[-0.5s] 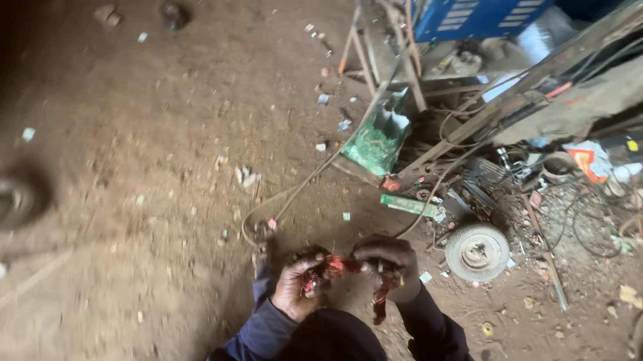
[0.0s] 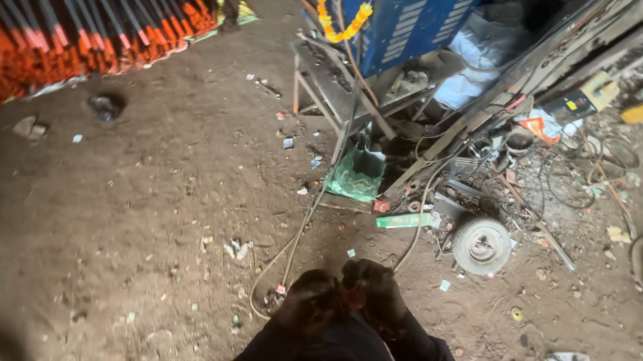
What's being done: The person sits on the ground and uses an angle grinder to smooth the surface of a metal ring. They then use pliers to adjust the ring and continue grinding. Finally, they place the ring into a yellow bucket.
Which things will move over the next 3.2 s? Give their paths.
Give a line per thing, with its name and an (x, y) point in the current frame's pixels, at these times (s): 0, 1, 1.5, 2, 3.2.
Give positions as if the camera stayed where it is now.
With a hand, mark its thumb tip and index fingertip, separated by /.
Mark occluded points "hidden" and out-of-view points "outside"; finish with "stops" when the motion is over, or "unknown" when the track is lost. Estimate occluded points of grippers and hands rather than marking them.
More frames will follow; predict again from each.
red cloth rag: (347, 298) (336, 52) outside outside outside
red cloth strip: (414, 258) (358, 99) hidden hidden (362, 22)
left hand: (326, 287)/(332, 278) (326, 69)/(334, 66) outside outside outside
right hand: (365, 281)/(357, 282) (354, 95)/(350, 93) (354, 56)/(356, 53) (415, 33)/(415, 35) (360, 16)/(366, 24)

